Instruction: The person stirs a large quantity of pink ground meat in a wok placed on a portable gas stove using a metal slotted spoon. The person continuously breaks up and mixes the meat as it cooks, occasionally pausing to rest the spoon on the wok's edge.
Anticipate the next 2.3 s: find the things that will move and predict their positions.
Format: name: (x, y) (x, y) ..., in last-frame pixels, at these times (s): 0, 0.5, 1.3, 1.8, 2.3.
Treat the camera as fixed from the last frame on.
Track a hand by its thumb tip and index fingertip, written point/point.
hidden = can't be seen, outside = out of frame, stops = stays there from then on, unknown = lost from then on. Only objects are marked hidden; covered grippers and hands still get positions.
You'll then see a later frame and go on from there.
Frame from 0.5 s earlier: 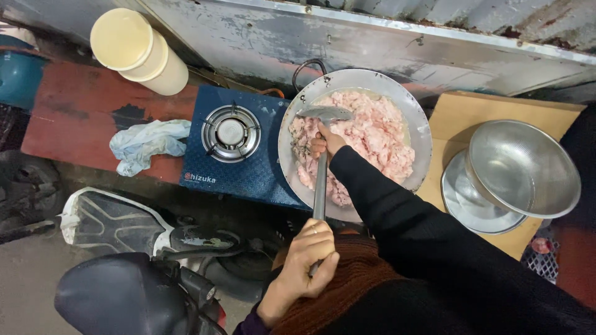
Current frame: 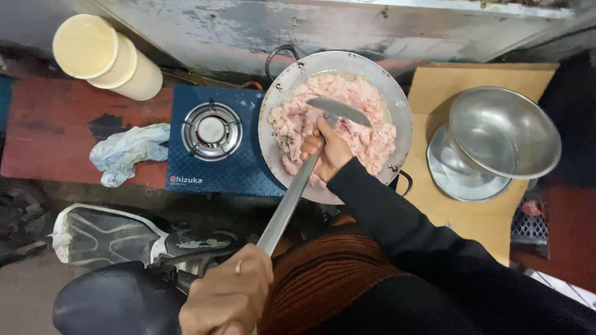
long-handled metal slotted spoon: (302, 179) (347, 194) (395, 217) hidden hidden
left hand: (258, 307)/(239, 329) (365, 273)/(332, 287) (376, 322)/(384, 307) unknown
right hand: (320, 117)/(320, 134) (348, 147)/(353, 161) (402, 184)/(390, 170) (255, 141)/(235, 135) (224, 153)/(218, 148)

